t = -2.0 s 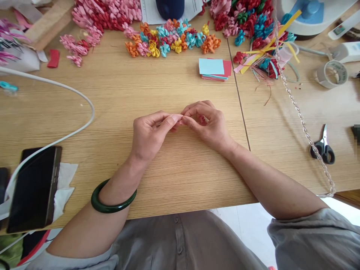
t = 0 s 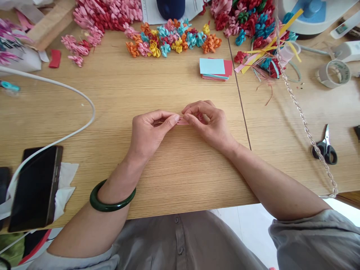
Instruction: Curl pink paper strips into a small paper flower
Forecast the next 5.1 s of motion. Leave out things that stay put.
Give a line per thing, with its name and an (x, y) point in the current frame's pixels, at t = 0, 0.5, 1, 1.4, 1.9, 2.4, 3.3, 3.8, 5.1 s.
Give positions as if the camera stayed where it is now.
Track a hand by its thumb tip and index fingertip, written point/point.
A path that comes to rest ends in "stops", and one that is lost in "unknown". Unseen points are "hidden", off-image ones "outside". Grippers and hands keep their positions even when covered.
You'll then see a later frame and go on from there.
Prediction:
pink paper flower with strips: (183, 121) (199, 118) (183, 121) (195, 118) (183, 125) (192, 122) (182, 124) (184, 123) (185, 114)
right hand: (181, 114)/(184, 120) (178, 116)/(184, 119) (179, 115)/(185, 120) (177, 116)/(186, 122) (178, 116)/(186, 123) (180, 122)/(182, 126) (182, 119)/(181, 120) (183, 119)/(182, 121) (186, 120)/(184, 124)

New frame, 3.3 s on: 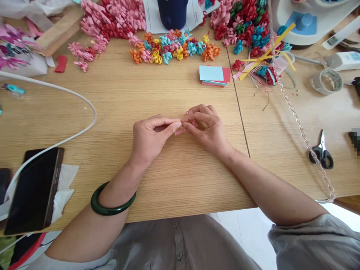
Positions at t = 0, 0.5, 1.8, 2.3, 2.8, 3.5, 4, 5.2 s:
pink paper flower with strips: (182, 128) (184, 127) (185, 119) (185, 117) (183, 118) (185, 117) (184, 118) (184, 121)
left hand: (180, 123)/(182, 122) (179, 123)/(184, 124) (180, 126)/(183, 128) (179, 125)/(182, 125) (175, 126)/(177, 130) (182, 122)/(184, 119) (178, 124)/(182, 124) (180, 124)/(182, 125)

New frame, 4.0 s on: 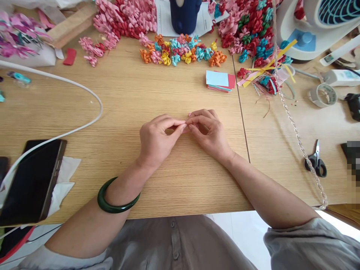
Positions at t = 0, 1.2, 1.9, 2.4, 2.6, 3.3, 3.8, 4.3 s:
pink paper flower with strips: (189, 119) (189, 122) (186, 126) (189, 127) (189, 128) (187, 124) (189, 124) (188, 129)
right hand: (189, 125)/(185, 127) (188, 125)/(186, 126) (188, 128)/(185, 129) (192, 128)/(185, 129) (192, 128)/(185, 129) (186, 131)/(183, 134) (184, 130)/(188, 135) (189, 119)/(191, 126)

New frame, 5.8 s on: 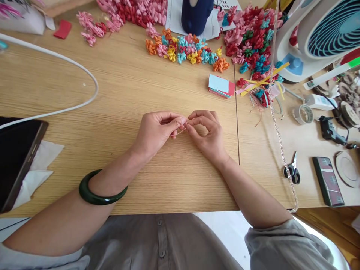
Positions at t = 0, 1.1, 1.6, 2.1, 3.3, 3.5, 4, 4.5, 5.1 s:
pink paper flower with strips: (183, 124) (181, 119) (191, 120) (189, 119) (194, 112) (193, 112) (191, 114) (183, 121) (188, 116)
left hand: (185, 119)/(188, 123) (191, 124)/(188, 124) (188, 123)/(186, 124) (193, 125)/(186, 126) (184, 119)/(188, 120) (185, 122)/(187, 122) (187, 123)/(183, 123) (192, 126)/(186, 119) (198, 136)/(193, 107)
right hand: (185, 124)/(187, 128) (188, 122)/(184, 126) (188, 122)/(184, 125) (192, 113)/(187, 130) (191, 115)/(190, 122) (191, 115)/(190, 123) (188, 119)/(187, 127) (183, 126)/(180, 134) (187, 121)/(188, 132)

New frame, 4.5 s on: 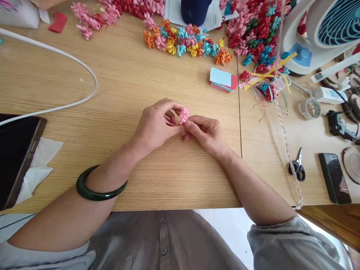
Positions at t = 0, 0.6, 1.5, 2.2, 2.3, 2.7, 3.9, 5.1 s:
pink paper flower with strips: (183, 116) (188, 111) (193, 103) (191, 104) (190, 105) (190, 109) (195, 121) (186, 122)
left hand: (193, 122)/(187, 114) (199, 132)/(194, 101) (192, 117)/(192, 109) (175, 109)/(176, 111) (176, 110)/(178, 110) (178, 114)/(180, 111) (178, 117)/(182, 112) (180, 118)/(180, 122)
right hand: (183, 121)/(181, 130) (188, 116)/(189, 127) (188, 109)/(188, 116) (186, 106)/(189, 117) (189, 103)/(187, 113) (188, 108)/(188, 119) (180, 118)/(182, 121) (177, 119)/(183, 123)

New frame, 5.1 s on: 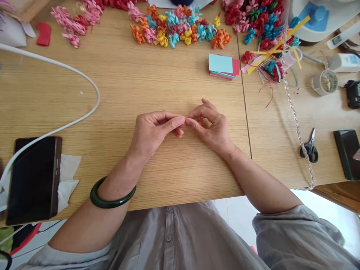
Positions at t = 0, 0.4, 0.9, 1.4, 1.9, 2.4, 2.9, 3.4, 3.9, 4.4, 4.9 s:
pink paper flower with strips: (190, 121) (189, 121) (185, 122) (193, 122) (186, 122) (185, 125) (186, 122) (200, 120) (186, 122) (186, 125) (185, 125)

